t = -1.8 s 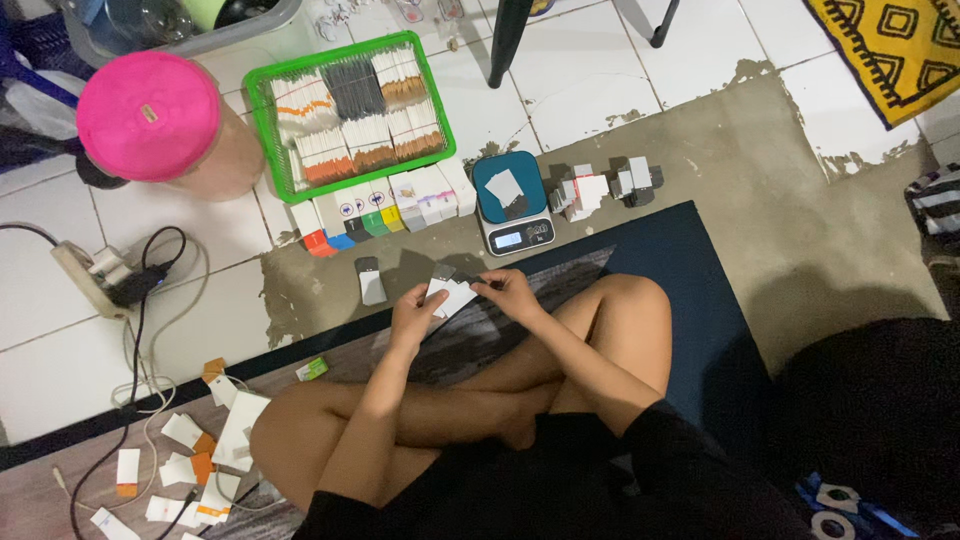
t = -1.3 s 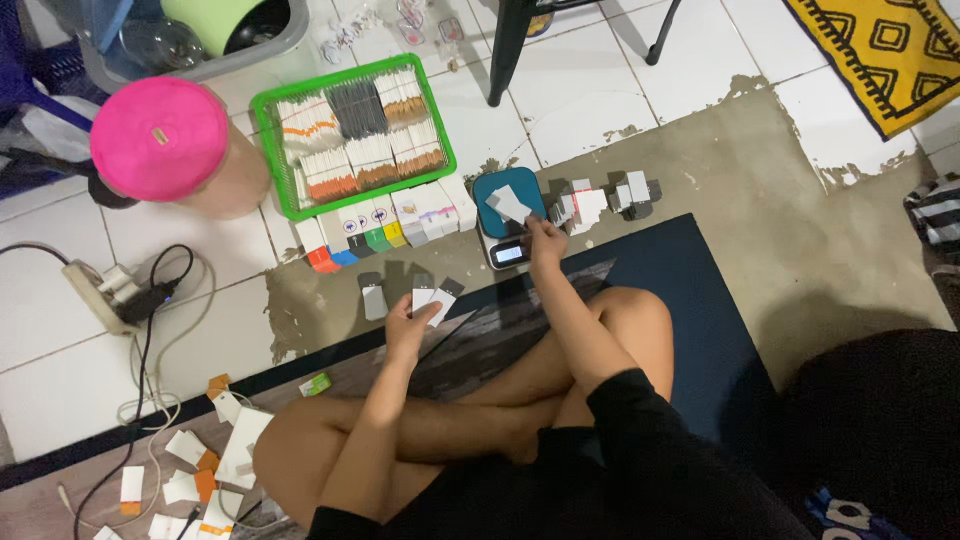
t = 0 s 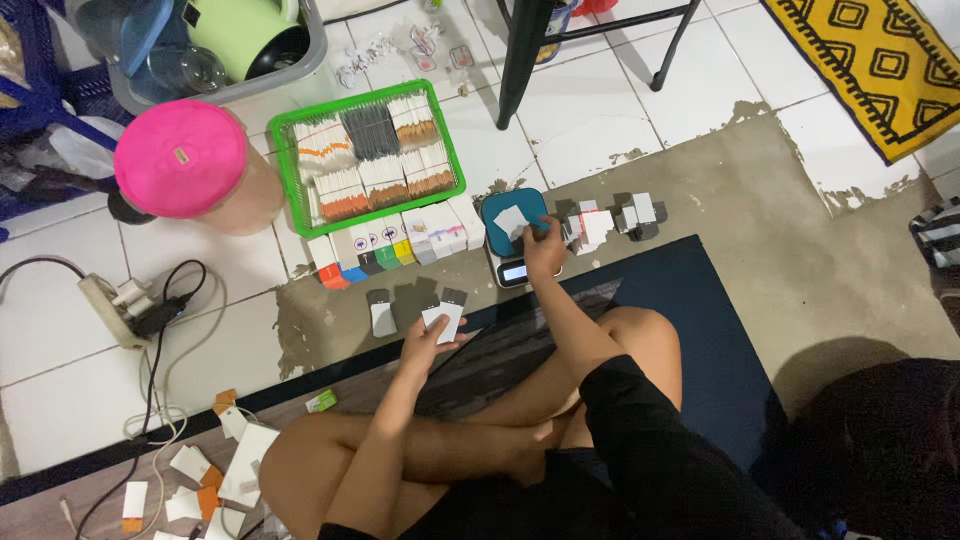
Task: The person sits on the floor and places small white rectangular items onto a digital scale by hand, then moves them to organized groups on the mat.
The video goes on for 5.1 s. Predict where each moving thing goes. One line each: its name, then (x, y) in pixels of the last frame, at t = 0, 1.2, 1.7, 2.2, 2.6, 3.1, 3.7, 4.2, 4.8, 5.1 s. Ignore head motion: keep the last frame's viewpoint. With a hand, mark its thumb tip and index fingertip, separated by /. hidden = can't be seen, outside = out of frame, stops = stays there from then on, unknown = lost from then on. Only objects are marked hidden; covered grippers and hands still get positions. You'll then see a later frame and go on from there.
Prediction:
white card with grey end: hidden hidden hidden hidden hidden hidden (476, 317) (527, 238) hidden hidden
left hand: (448, 317)/(448, 315) (448, 317)/(449, 318) (449, 315)/(448, 316) (459, 314)/(453, 321) (470, 328)/(452, 331) (473, 329)/(453, 332) (450, 313)/(447, 320) (440, 309)/(444, 313) (457, 319)/(462, 320) (464, 326)/(462, 322)
right hand: (528, 230)/(541, 220) (517, 276)/(519, 271) (523, 233)/(532, 232) (495, 285)/(492, 280) (464, 322)/(471, 309) (465, 322)/(471, 309) (483, 308)/(490, 301) (537, 242)/(540, 246) (455, 316)/(457, 293) (457, 309)/(462, 290)

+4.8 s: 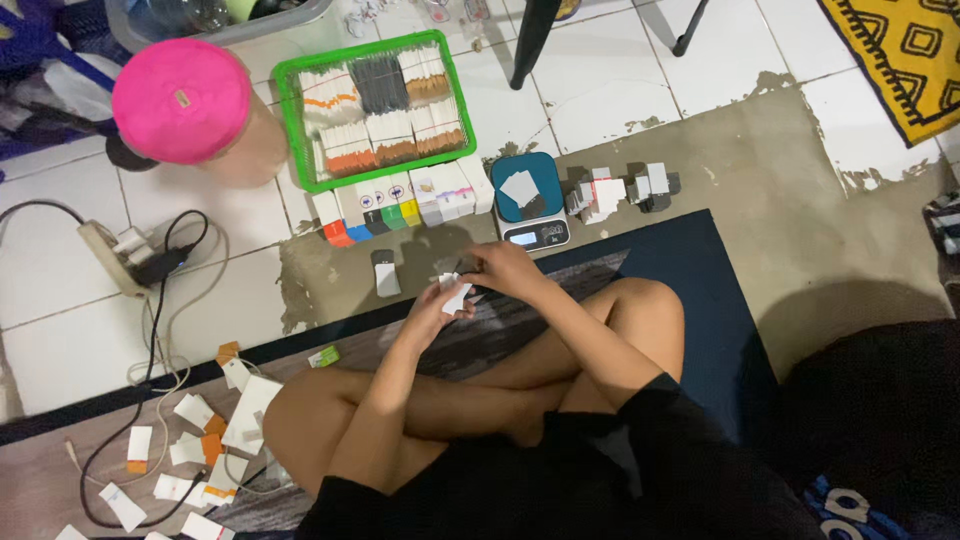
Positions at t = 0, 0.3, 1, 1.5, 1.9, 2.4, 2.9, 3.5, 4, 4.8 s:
handful of white and grey cards: (454, 291) (456, 288) (459, 295) (451, 283) (394, 275) (385, 273) stops
small stack of white and grey cards: (522, 191) (522, 191) (522, 191) (522, 191) (522, 191) (522, 191) (505, 226) (478, 317) stops
left hand: (463, 281)/(468, 283) (469, 289)/(467, 285) (467, 292)/(469, 291) (450, 279)/(457, 289) (366, 280)/(354, 271) (386, 275)/(373, 258) (433, 282)/(430, 267) (470, 332)/(468, 319) stops
right hand: (461, 278)/(463, 255) (463, 271)/(468, 253) (456, 279)/(445, 260) (444, 267)/(439, 258) (389, 255)/(387, 245) (480, 217)/(496, 196) (511, 238)/(509, 229) (493, 324)/(489, 313) (498, 321)/(493, 312) (487, 319)/(491, 314)

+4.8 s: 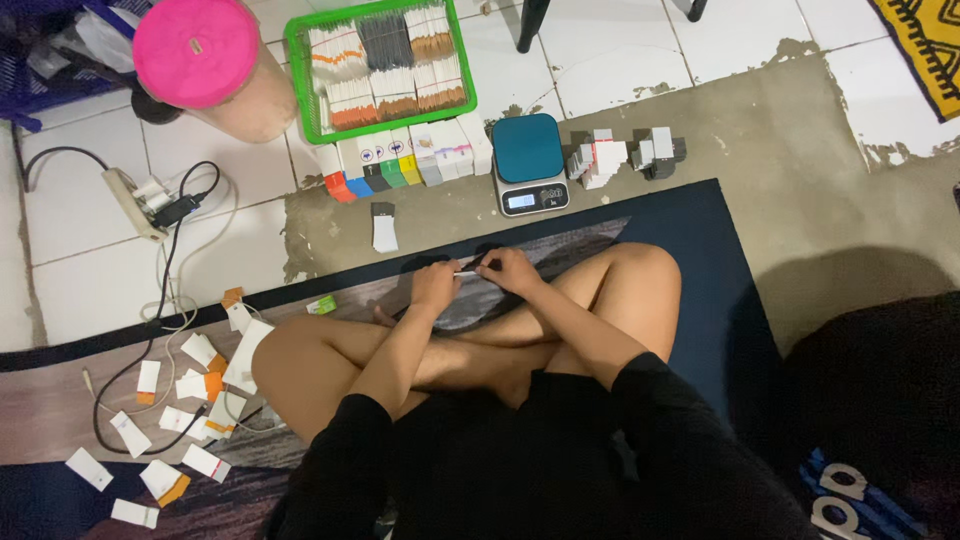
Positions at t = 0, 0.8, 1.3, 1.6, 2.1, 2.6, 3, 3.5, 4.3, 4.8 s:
small stack of white and grey cards: (470, 270) (471, 269) (459, 262) (460, 252) (489, 253) (583, 227) (663, 159) (667, 148) stops
left hand: (456, 279)/(457, 273) (459, 266)/(456, 268) (455, 249)/(459, 266) (462, 261)/(457, 258) (483, 250)/(482, 244) (586, 220)/(585, 213) (619, 278)/(608, 242) (608, 276)/(598, 243) (385, 219)/(377, 234) (395, 222)/(382, 237)
right hand: (477, 270)/(482, 267) (479, 268)/(481, 266) (478, 257)/(482, 259) (461, 267)/(476, 227) (510, 252)/(510, 246) (613, 231)/(614, 223) (694, 155)/(696, 153) (701, 135)/(703, 137) (780, 352)/(747, 349) (629, 523)/(571, 482)

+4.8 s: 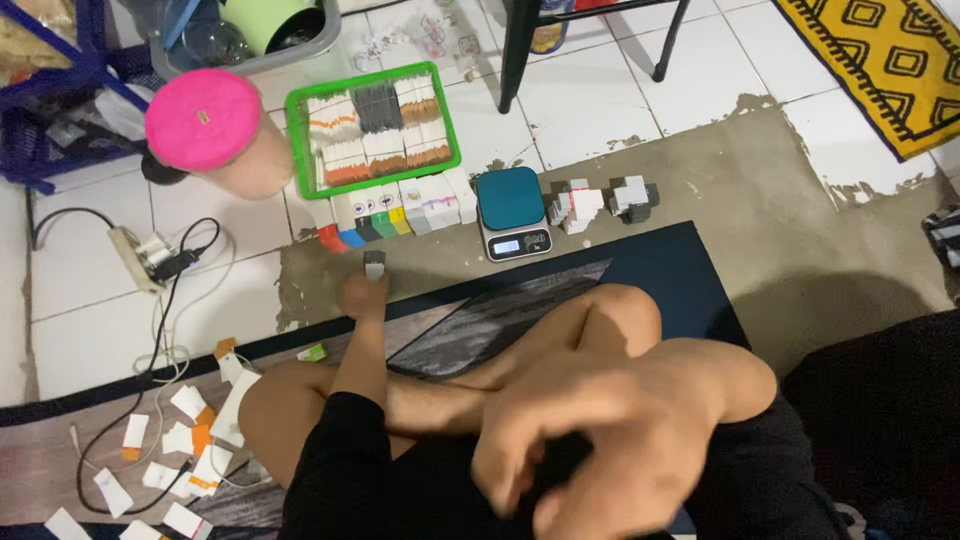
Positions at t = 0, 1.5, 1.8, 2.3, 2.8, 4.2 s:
bunch of white cards with dark ends: (374, 270) (458, 277) (476, 296) (475, 312) (522, 192) (510, 199)
left hand: (387, 270)/(375, 285) (475, 296)/(468, 283) (490, 312)/(474, 284) (477, 305)/(480, 297) (452, 282)/(449, 279) (474, 290)/(476, 290)
right hand: (546, 526)/(502, 493) (497, 267)/(494, 252) (481, 290)/(476, 262) (492, 298)/(492, 289) (541, 196)/(545, 193) (519, 205)/(519, 201)

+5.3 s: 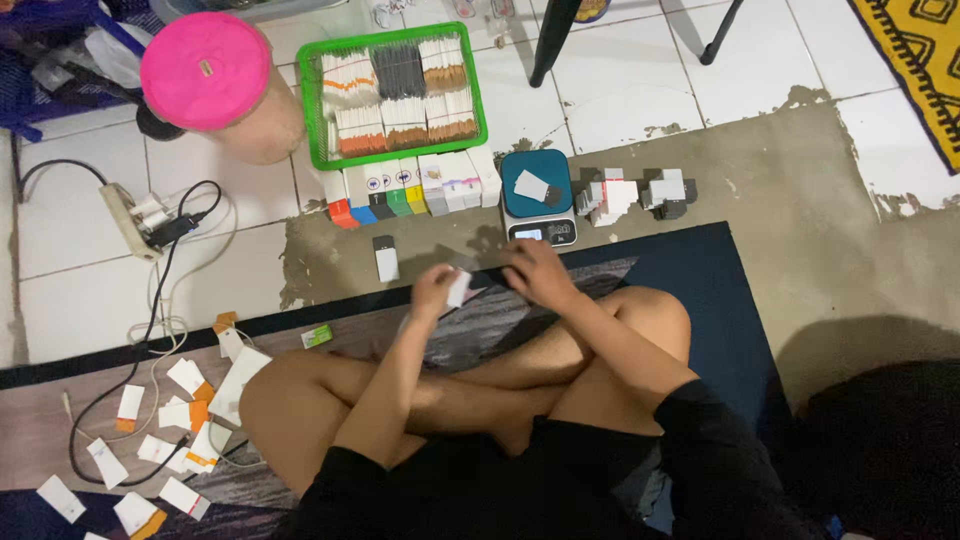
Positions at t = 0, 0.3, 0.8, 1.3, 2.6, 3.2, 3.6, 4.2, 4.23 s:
white card with grey end: (459, 285) (403, 246) (388, 258) hidden hidden hidden hidden hidden hidden
left hand: (460, 272)/(453, 269) (410, 234)/(401, 228) (382, 252)/(376, 249) (400, 256)/(370, 241) stops
right hand: (503, 268)/(499, 257) (555, 227)/(554, 218) (562, 218)/(562, 205) (546, 198)/(547, 179) (541, 196)/(547, 190) (541, 194)/(546, 189) (546, 198)/(548, 188) (550, 191)/(552, 190) (550, 190)/(552, 189)

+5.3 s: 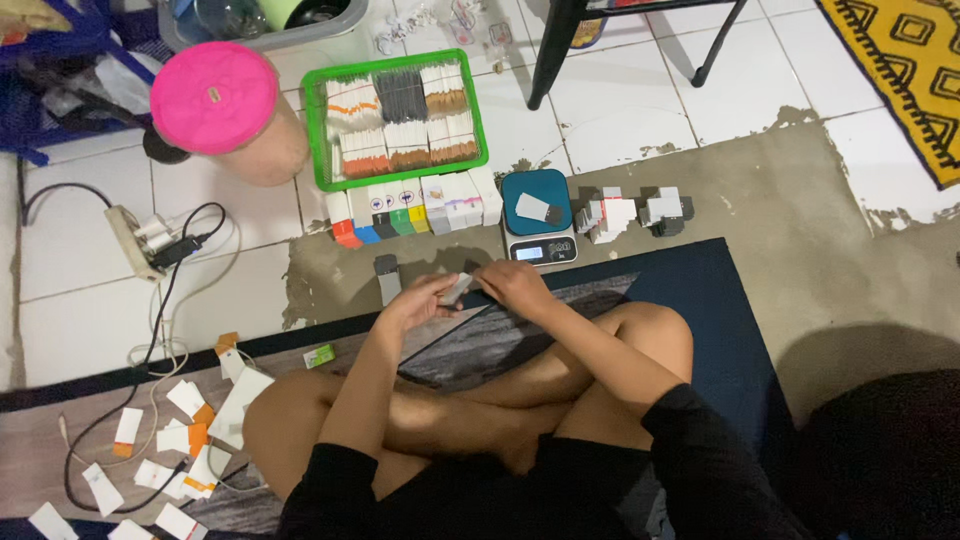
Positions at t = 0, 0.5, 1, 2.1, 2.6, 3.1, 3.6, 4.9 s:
white card with grey end: (458, 287) (389, 277) (386, 277) hidden hidden hidden hidden hidden
white card with grey end: hidden hidden hidden hidden hidden (535, 212) (502, 237) (388, 279)
left hand: (461, 277)/(462, 283) (384, 269)/(384, 272) (388, 279)/(373, 279) (386, 274)/(367, 266) (386, 270)/(371, 266) (385, 265)/(370, 265) (425, 259)/(445, 273) (375, 267)/(369, 271)
right hand: (479, 277)/(479, 277) (533, 254)/(529, 244) (553, 217)/(552, 205) (538, 223)/(545, 216) (541, 225)/(546, 219) (548, 213)/(551, 216) (524, 252)/(524, 252) (539, 221)/(538, 205)

